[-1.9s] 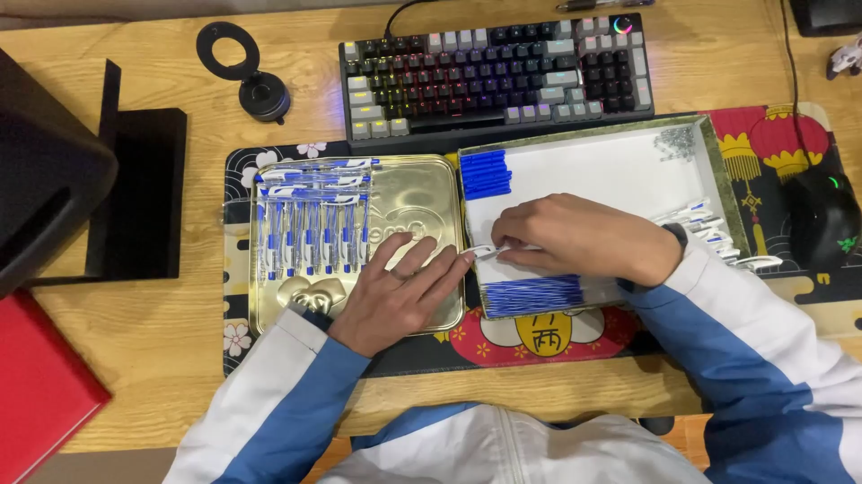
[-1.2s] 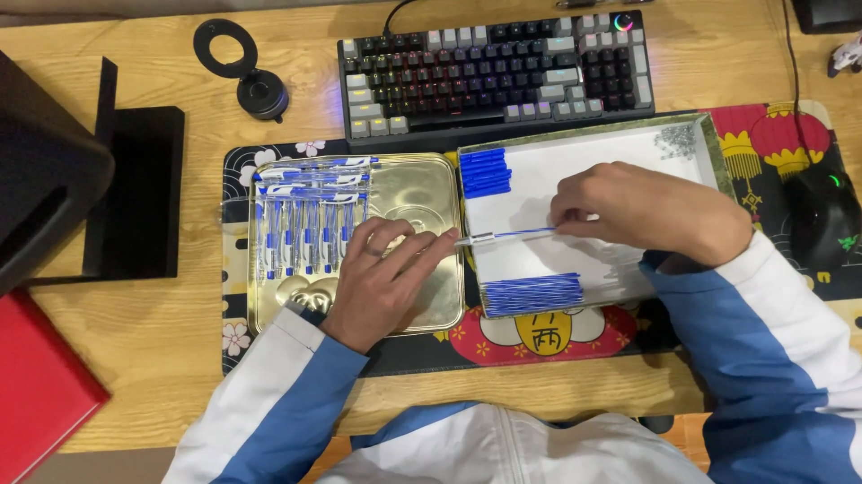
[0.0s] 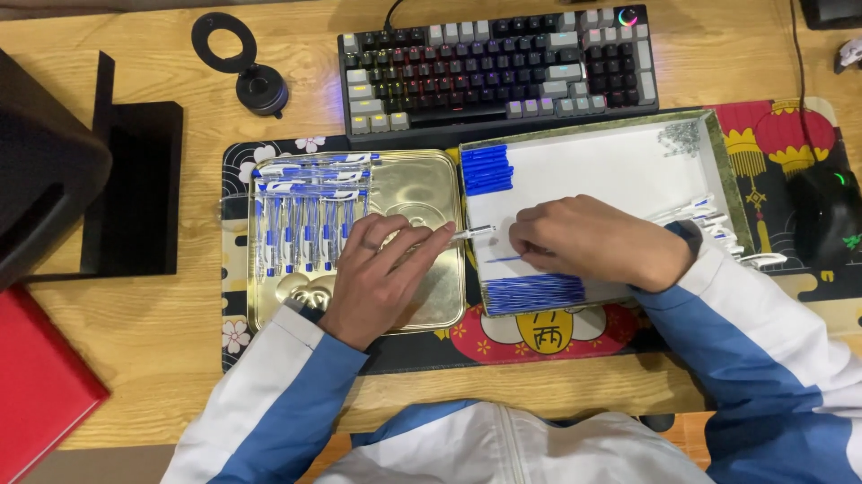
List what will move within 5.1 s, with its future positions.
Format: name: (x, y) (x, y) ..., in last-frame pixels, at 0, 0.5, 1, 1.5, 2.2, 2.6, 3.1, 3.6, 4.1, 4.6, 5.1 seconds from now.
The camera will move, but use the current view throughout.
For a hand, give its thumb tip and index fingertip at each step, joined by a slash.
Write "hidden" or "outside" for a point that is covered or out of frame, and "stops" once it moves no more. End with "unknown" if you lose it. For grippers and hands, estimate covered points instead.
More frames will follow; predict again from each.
clear pen barrel with white clip: (463, 235) (464, 234) (475, 246) (480, 250) (474, 246) (476, 247) (479, 253) (498, 273) (537, 246) (663, 216) (661, 218)
thin blue ink refill: (515, 258) (522, 262) (531, 267) stops
left hand: (438, 246)/(452, 228) (439, 247)/(451, 229) (441, 252)/(461, 241) (445, 257)/(470, 251) (433, 249)/(464, 239) (434, 251)/(465, 240) (437, 251)/(467, 239) (471, 281)/(482, 257) (472, 285)/(478, 252) (461, 273)/(467, 255) (459, 268)/(462, 258)
right hand: (523, 253)/(528, 255) (515, 277)/(521, 281) (504, 248)/(505, 234) (499, 251)/(498, 248) (650, 129)/(651, 120) (680, 143)/(678, 131) (697, 137)/(704, 129) (523, 293)/(510, 278) (578, 252)/(554, 228) (705, 243)/(673, 223) (705, 242)/(677, 221)

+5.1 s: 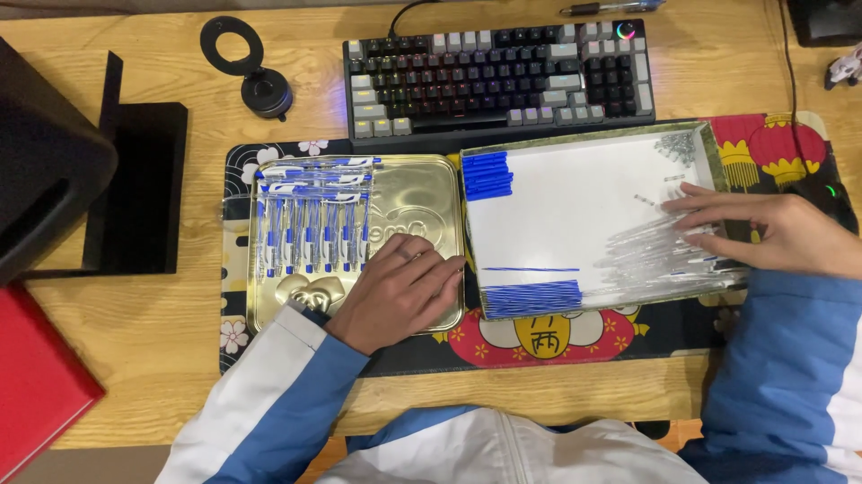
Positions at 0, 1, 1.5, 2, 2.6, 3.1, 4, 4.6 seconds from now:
clear pen barrel with white clip: hidden hidden hidden hidden (343, 203) (384, 221) (488, 227) (491, 222)
blue plastic pen plunger: hidden hidden hidden hidden hidden (407, 217) (511, 215) (513, 205)
left hand: (459, 272)/(462, 261) (448, 262)/(450, 254) (411, 242)/(419, 226) (329, 212)/(334, 198) (333, 214)/(335, 210) (374, 228)/(374, 225) (478, 246)/(496, 222) (472, 247)/(494, 214)
right hand: (700, 250)/(673, 229) (556, 248)/(557, 251) (554, 248)/(558, 251) (554, 246)/(555, 249) (555, 245)/(558, 250) (555, 248)/(557, 251) (504, 263)/(513, 265) (495, 286)/(502, 287)

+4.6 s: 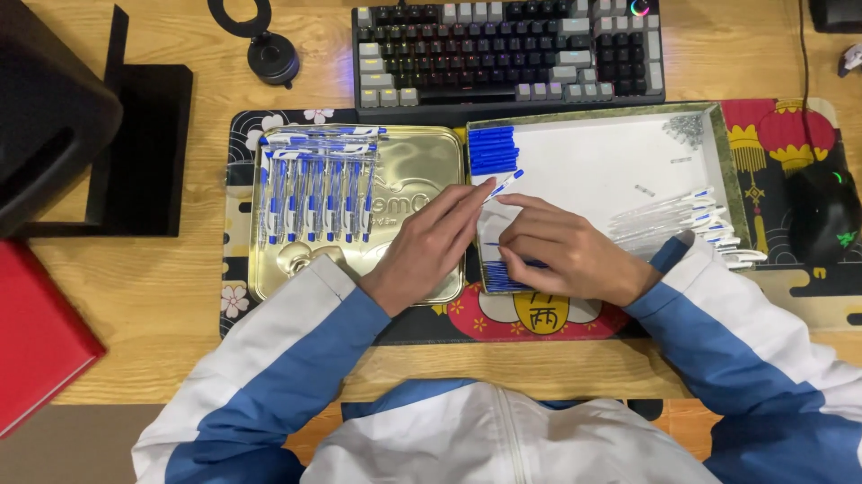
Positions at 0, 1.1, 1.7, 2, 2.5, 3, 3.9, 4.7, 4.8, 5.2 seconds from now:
clear pen barrel with white clip: (496, 191) (492, 174) (505, 195) (486, 191) (461, 185) (465, 189) (469, 196) (476, 201) stops
blue plastic pen plunger: (519, 173) (513, 157) (523, 169) (529, 177) (518, 165) (511, 189) (511, 177) (496, 181) stops
left hand: (475, 217)/(499, 182) (457, 229)/(492, 172) (468, 218)/(509, 188) (447, 210)/(484, 178) (438, 195)/(465, 179) (452, 195)/(466, 185) (460, 201)/(471, 194) (461, 204)/(473, 197) stops
right hand: (497, 256)/(503, 258) (495, 232)/(505, 254) (530, 164)/(536, 217) (542, 154)/(546, 209) (553, 148)/(535, 178) (519, 197)/(519, 181) (533, 171)/(539, 176) (509, 203)/(509, 194) (510, 204)/(510, 196) (508, 209)/(509, 209)

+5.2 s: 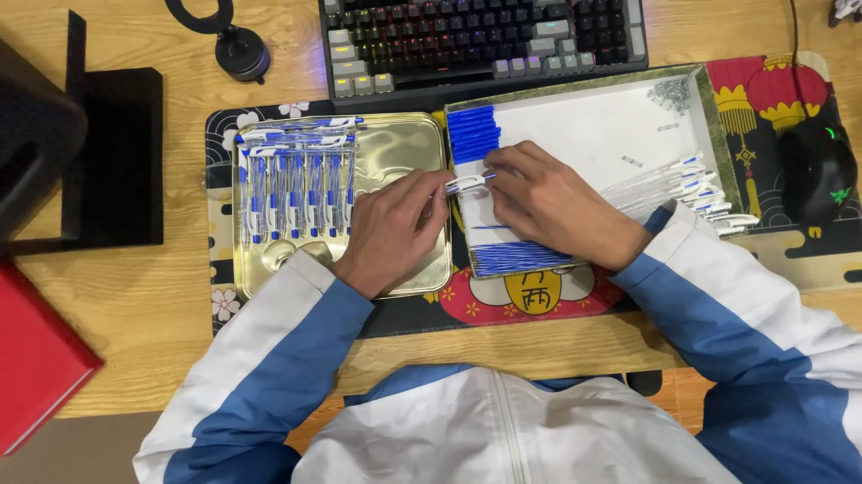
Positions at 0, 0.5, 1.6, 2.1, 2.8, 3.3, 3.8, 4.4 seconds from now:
clear pen barrel with white clip: (457, 186) (458, 186) (460, 189) (466, 187) (478, 191) (463, 167) (466, 174) (471, 182)
thin blue ink refill: hidden (490, 176) (490, 181) (496, 182) (508, 195) (522, 206) (501, 237) hidden
left hand: (442, 190)/(455, 182) (439, 192)/(452, 178) (443, 191)/(448, 183) (459, 196)/(454, 183) (452, 197)/(468, 190) (426, 174)/(453, 164) (445, 189)/(460, 172) (447, 198)/(467, 178)
right hand: (489, 190)/(491, 189) (644, 150)/(653, 128) (682, 110)/(690, 103) (552, 185)/(541, 153) (518, 205)/(518, 200) (568, 218)/(572, 205) (518, 234)/(512, 225) (517, 234)/(516, 220)

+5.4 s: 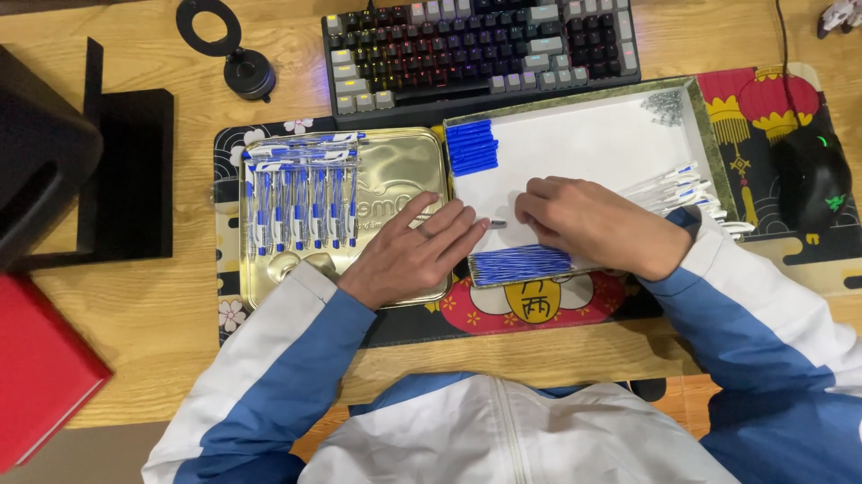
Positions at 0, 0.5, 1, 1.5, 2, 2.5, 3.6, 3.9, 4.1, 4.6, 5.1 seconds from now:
clear pen barrel with white clip: (489, 225) (490, 221) (489, 218) (501, 231) (534, 213) (663, 189) (652, 182) hidden hidden hidden hidden
right hand: (533, 222)/(532, 224) (692, 95)/(680, 82) (697, 74)/(692, 62) (525, 236)/(510, 198) (579, 203)/(560, 185) (696, 201)/(685, 175) (705, 211)/(701, 187) (703, 208)/(709, 198) (705, 201)/(712, 199) (654, 212)/(646, 182) (608, 209)/(605, 187)

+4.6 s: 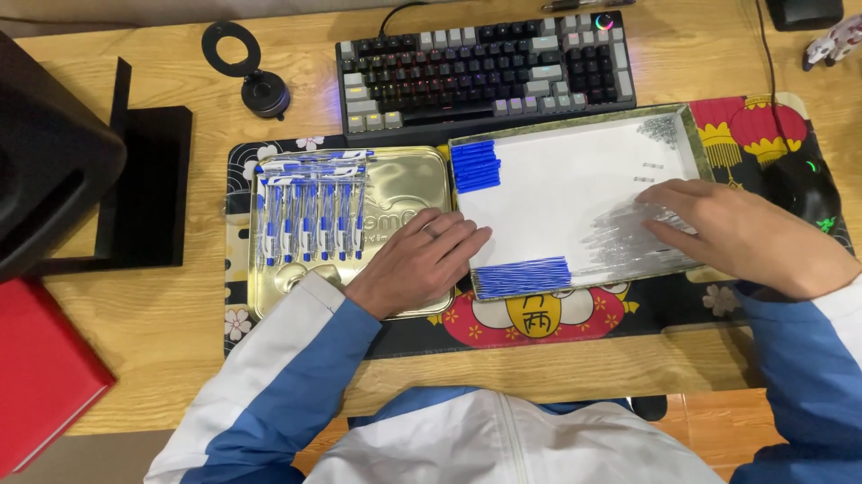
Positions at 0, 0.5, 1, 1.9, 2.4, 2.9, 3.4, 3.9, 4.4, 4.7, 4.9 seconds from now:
clear pen with blue plunger: hidden hidden hidden hidden hidden (362, 161) (440, 190) (463, 210) (438, 201) (450, 217) (458, 214)
left hand: (471, 252)/(485, 232) (469, 248)/(482, 230) (451, 236)/(471, 220) (362, 192)/(363, 183) (361, 189)/(362, 182) (364, 175)/(366, 170) (448, 274)/(463, 263) (438, 250)/(443, 243) (426, 211)/(424, 208) (446, 229)/(426, 238) (443, 231)/(453, 200)
right hand: (649, 230)/(642, 201) (606, 225)/(602, 205) (505, 206)/(524, 211) (492, 201)/(505, 207) (488, 207)/(503, 218) (487, 206)/(507, 220) (465, 215)/(471, 195) (484, 185)/(475, 183) (483, 193)/(494, 205) (478, 199)/(477, 198) (475, 207)/(466, 197)

